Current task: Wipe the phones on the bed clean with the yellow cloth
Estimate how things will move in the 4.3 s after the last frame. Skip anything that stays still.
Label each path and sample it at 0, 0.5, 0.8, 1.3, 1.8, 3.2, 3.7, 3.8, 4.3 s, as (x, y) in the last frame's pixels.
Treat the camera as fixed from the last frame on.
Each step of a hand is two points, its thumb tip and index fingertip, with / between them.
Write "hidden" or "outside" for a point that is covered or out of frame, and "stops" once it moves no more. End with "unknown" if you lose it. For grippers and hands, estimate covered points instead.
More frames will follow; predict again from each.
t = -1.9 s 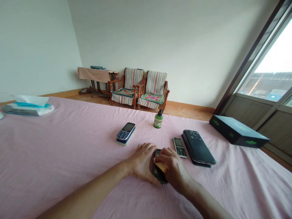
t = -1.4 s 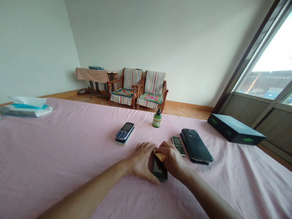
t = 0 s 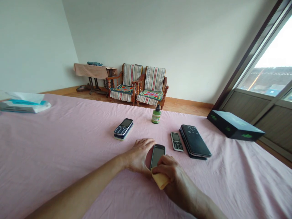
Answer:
yellow cloth: (160, 180) (162, 181) (166, 180) (171, 177) (163, 178) (167, 180) (166, 180) (160, 182) (171, 176)
right hand: (160, 176)/(154, 182) (160, 176)/(153, 182) (162, 176)/(156, 183) (171, 177)/(165, 183) (161, 175)/(155, 179) (165, 177)/(159, 180) (164, 177)/(157, 180) (161, 179)/(154, 180) (173, 177)/(165, 180)

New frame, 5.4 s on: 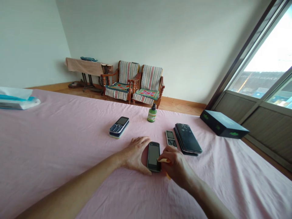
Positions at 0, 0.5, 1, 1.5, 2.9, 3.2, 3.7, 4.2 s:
yellow cloth: (164, 161) (164, 151) (166, 161) (159, 153) (155, 152) (157, 166) (158, 150) (160, 164)
right hand: (166, 162)/(158, 165) (165, 150)/(158, 152) (167, 162)/(158, 163) (161, 150)/(156, 155) (159, 150)/(152, 153) (156, 164)/(149, 170) (160, 149)/(155, 153) (161, 161)/(153, 164)

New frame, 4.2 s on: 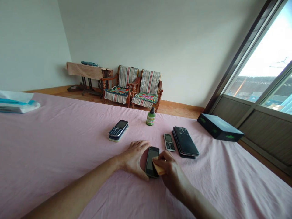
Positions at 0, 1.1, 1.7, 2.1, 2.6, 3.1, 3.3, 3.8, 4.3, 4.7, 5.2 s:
yellow cloth: (158, 167) (153, 153) (151, 154) (158, 184) (165, 159) (163, 154) (165, 148) (155, 153) (158, 148) (154, 158) (163, 147)
small black touchscreen phone: (152, 162) (151, 163) (151, 164) (152, 160) (154, 162) (149, 151) (150, 150) (150, 153) (149, 153) (149, 151) (150, 148)
left hand: (148, 182)/(153, 147) (147, 180)/(153, 146) (148, 181)/(151, 145) (147, 181)/(152, 147) (155, 179)/(159, 157) (151, 162)/(157, 151) (150, 159)/(157, 151) (150, 160)/(159, 153) (150, 159)/(158, 154) (152, 159)/(155, 159) (145, 155)/(145, 158)
right hand: (159, 164)/(151, 167) (155, 152)/(150, 155) (155, 152)/(148, 154) (156, 178)/(147, 183) (158, 156)/(155, 158) (162, 145)/(158, 144) (164, 140)/(161, 137) (157, 151)/(150, 144) (159, 148)/(152, 141) (156, 157)/(148, 149) (163, 147)/(158, 142)

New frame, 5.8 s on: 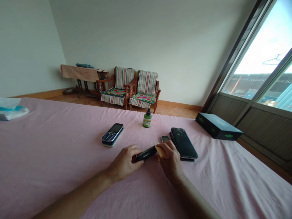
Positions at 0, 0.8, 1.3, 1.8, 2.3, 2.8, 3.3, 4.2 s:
yellow cloth: (160, 151) (150, 158) (151, 158) (161, 150) (155, 153) (143, 162) (141, 164) (159, 150)
right hand: (161, 151)/(156, 147) (149, 153)/(144, 156) (148, 153)/(143, 157) (160, 149)/(155, 148) (154, 150)/(150, 151) (143, 158)/(139, 161) (142, 160)/(137, 161) (161, 152)/(154, 144)

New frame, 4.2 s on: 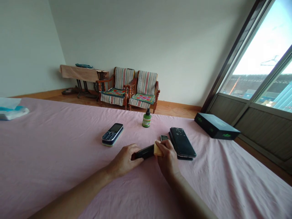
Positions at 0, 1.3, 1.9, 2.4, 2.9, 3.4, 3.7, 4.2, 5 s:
small black touchscreen phone: (146, 153) (146, 151) (144, 150) (145, 150) (144, 146) (146, 149) (146, 151) (153, 149) (150, 149)
left hand: (142, 159)/(143, 160) (142, 156)/(145, 153) (139, 149)/(140, 142) (132, 158)/(146, 145) (140, 152)/(145, 148) (143, 160)/(150, 148) (143, 159)/(149, 150) (150, 164)/(156, 160) (148, 161)/(155, 157)
right hand: (159, 151)/(153, 144) (161, 152)/(159, 156) (162, 156)/(158, 160) (162, 156)/(159, 160) (164, 152)/(159, 152) (163, 151)/(156, 146) (163, 152)/(155, 145) (162, 149)/(155, 141) (156, 149)/(150, 143)

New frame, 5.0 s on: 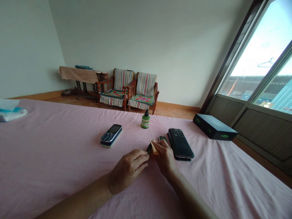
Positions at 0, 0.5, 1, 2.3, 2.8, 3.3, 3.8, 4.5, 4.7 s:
yellow cloth: (154, 148) (154, 150) (154, 151) (155, 147) (151, 160) (144, 172) (156, 159) (155, 156) (153, 156)
small black touchscreen phone: (149, 150) (148, 150) (149, 150) (149, 149) (147, 153) (146, 151) (147, 153) (144, 150) (142, 150)
left hand: (146, 161)/(153, 158) (147, 162)/(154, 158) (147, 162)/(154, 158) (146, 162)/(153, 158) (144, 165)/(152, 149) (142, 162)/(151, 148) (140, 163)/(152, 157) (143, 152)/(146, 148) (143, 151)/(146, 148)
right hand: (155, 150)/(149, 144) (155, 150)/(148, 145) (155, 151)/(148, 144) (155, 148)/(150, 141) (150, 158)/(143, 154) (144, 170)/(135, 170) (154, 160)/(148, 159) (157, 154)/(151, 145) (156, 158)/(148, 145)

